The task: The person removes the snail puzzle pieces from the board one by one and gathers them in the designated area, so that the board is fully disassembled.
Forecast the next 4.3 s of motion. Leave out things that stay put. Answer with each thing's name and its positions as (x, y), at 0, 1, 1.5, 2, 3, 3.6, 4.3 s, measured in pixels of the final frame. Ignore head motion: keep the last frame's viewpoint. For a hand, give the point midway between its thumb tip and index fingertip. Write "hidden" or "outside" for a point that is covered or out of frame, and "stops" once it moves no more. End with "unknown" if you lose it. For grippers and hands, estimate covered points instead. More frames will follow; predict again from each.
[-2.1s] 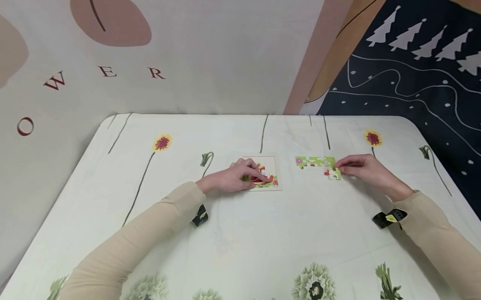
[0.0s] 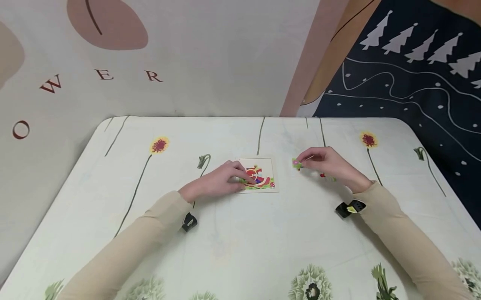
red and yellow snail shell puzzle piece: (257, 172) (257, 172) (257, 172) (257, 172) (258, 172) (259, 170) (272, 167)
right hand: (293, 162) (269, 169) (260, 170) (256, 170) (256, 169) (257, 167) (272, 162)

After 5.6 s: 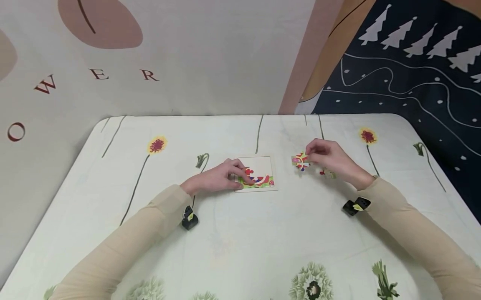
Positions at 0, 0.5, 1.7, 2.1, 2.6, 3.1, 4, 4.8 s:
red and yellow snail shell puzzle piece: (301, 162) (312, 164) (316, 172) stops
right hand: (300, 156) (310, 159) (312, 168) (311, 168) (309, 170) (310, 171) (287, 165) (263, 169)

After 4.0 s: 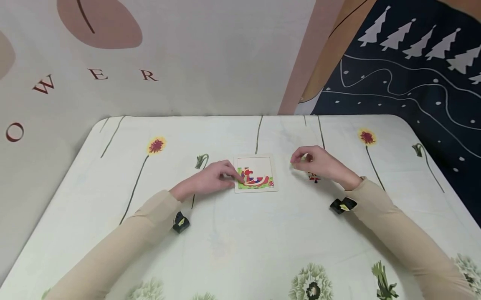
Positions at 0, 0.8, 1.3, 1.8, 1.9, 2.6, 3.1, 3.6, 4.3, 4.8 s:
green puzzle piece with red snail head: (245, 172) (245, 172) (245, 172) (245, 172) (245, 172) (245, 172) (245, 172) (249, 171) (258, 171) (266, 171)
right hand: (286, 165) (263, 169) (252, 171) (245, 171) (244, 171) (243, 170) (242, 169) (246, 168) (255, 167) (263, 166)

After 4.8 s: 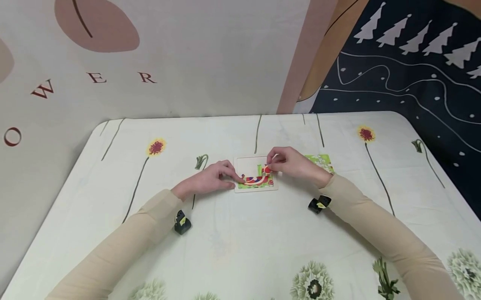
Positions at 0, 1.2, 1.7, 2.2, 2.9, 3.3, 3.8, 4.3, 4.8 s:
green puzzle piece with red snail head: (265, 170) (286, 169) (294, 169) (298, 172) (298, 173) (298, 172) (297, 173) (297, 173) hidden
left hand: (232, 185) (231, 185) (232, 185) (232, 184) (232, 185) (231, 185) (232, 185) (234, 183) (242, 178)
right hand: (262, 165) (284, 164) (291, 165) (295, 167) (295, 168) (295, 169) (295, 165) (286, 169) (273, 173)

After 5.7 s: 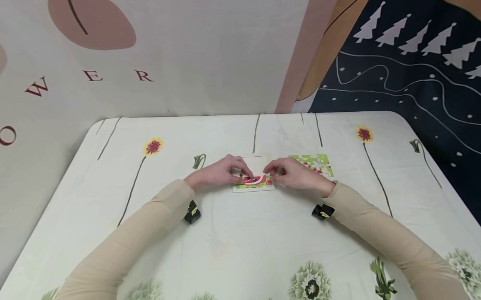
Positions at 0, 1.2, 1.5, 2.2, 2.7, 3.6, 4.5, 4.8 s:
green corner puzzle piece with snail tail: (266, 181) (267, 180) (268, 179) (283, 179) (297, 177) (316, 176) (329, 180) (331, 182)
right hand: (262, 176) (262, 174) (264, 173) (280, 172) (294, 171) (311, 169) (326, 174) (327, 176)

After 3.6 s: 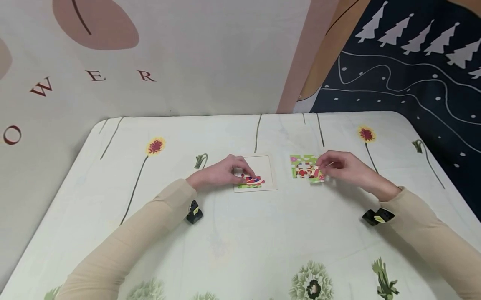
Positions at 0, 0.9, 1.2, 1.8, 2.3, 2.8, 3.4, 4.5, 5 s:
green corner puzzle piece with snail tail: (317, 176) (331, 180) (332, 182) (333, 183) (332, 184) (332, 184) (332, 185) hidden hidden
right hand: (313, 169) (327, 173) (328, 176) (328, 179) (327, 179) (328, 178) (310, 173) (268, 174) (257, 177)

